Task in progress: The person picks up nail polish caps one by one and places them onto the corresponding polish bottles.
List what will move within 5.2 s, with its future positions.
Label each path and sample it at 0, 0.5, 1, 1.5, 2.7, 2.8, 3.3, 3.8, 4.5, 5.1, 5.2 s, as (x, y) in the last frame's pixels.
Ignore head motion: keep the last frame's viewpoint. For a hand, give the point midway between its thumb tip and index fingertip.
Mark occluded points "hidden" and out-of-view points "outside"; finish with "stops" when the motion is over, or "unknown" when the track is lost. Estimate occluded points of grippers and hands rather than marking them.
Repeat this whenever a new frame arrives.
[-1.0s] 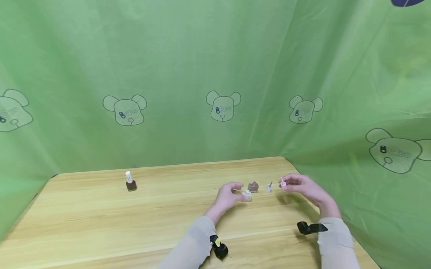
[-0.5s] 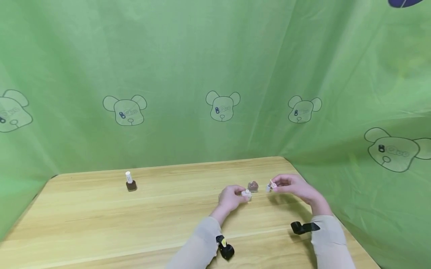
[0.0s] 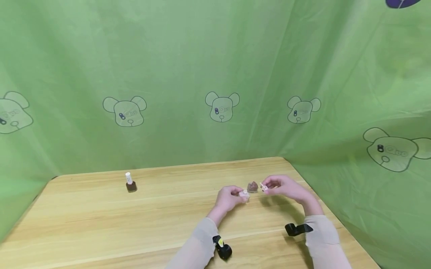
clear pale nail polish bottle: (244, 197) (238, 197) (229, 201) (225, 204) stops
white cap with pale brush: (265, 188) (257, 188) (249, 189) (244, 192) (239, 194) (239, 194) (237, 196) (234, 199) (232, 200) (229, 196) (229, 196)
left hand: (255, 195) (248, 195) (240, 199) (236, 202) (238, 204) (238, 203) (238, 204) (239, 205) (238, 205) stops
right hand: (273, 189) (266, 189) (256, 190) (253, 193) (247, 195) (247, 195) (245, 196) (241, 201) (239, 201) (237, 192) (238, 192)

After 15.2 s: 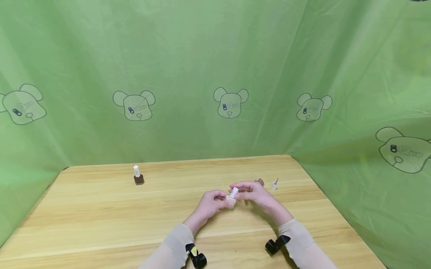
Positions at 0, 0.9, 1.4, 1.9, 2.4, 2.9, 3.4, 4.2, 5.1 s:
clear pale nail polish bottle: (230, 202) (231, 202) (230, 202) (231, 202) (231, 202) (230, 202) (230, 202) (231, 201) (211, 183)
white cap with pale brush: (234, 192) (236, 193) (234, 192) (234, 193) (235, 193) (234, 192) (234, 192) (234, 192) (212, 175)
left hand: (240, 200) (241, 201) (240, 200) (241, 200) (241, 200) (240, 199) (241, 200) (240, 199) (222, 182)
right hand: (243, 190) (245, 193) (243, 191) (244, 192) (244, 191) (243, 190) (244, 191) (244, 191) (263, 171)

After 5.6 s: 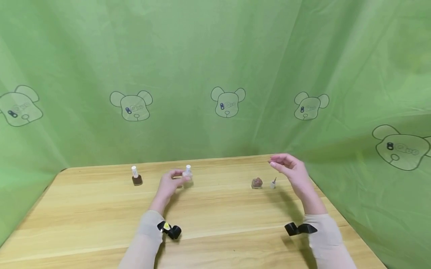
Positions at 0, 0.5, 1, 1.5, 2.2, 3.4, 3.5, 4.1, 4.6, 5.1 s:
clear pale nail polish bottle: (187, 178) (178, 175) stops
white cap with pale brush: (188, 169) (178, 168) stops
white cap with mauve brush: (273, 185) (273, 185) (273, 185) (273, 185) (273, 185) (273, 184) (273, 184) (275, 183) (277, 181) (280, 179)
left hand: (199, 174) (189, 173) (190, 173) (190, 174) (189, 165) (228, 171) (232, 174) (245, 185) (252, 183) (261, 181)
right hand: (281, 160) (292, 157) (296, 161) (291, 167) (284, 176) (280, 182) (280, 182) (282, 181) (284, 180) (286, 179)

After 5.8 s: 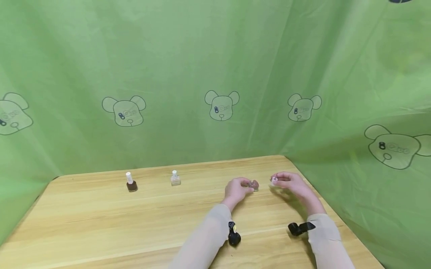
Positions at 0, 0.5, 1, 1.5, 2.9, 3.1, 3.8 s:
mauve pink nail polish bottle: (254, 185) (252, 186) (245, 187) (235, 192) (222, 200) stops
white cap with mauve brush: (275, 180) (273, 180) (270, 180) (262, 182) (241, 187) stops
left hand: (262, 185) (260, 185) (253, 186) (244, 190) (230, 200) stops
right hand: (282, 179) (281, 180) (278, 180) (270, 181) (250, 188) stops

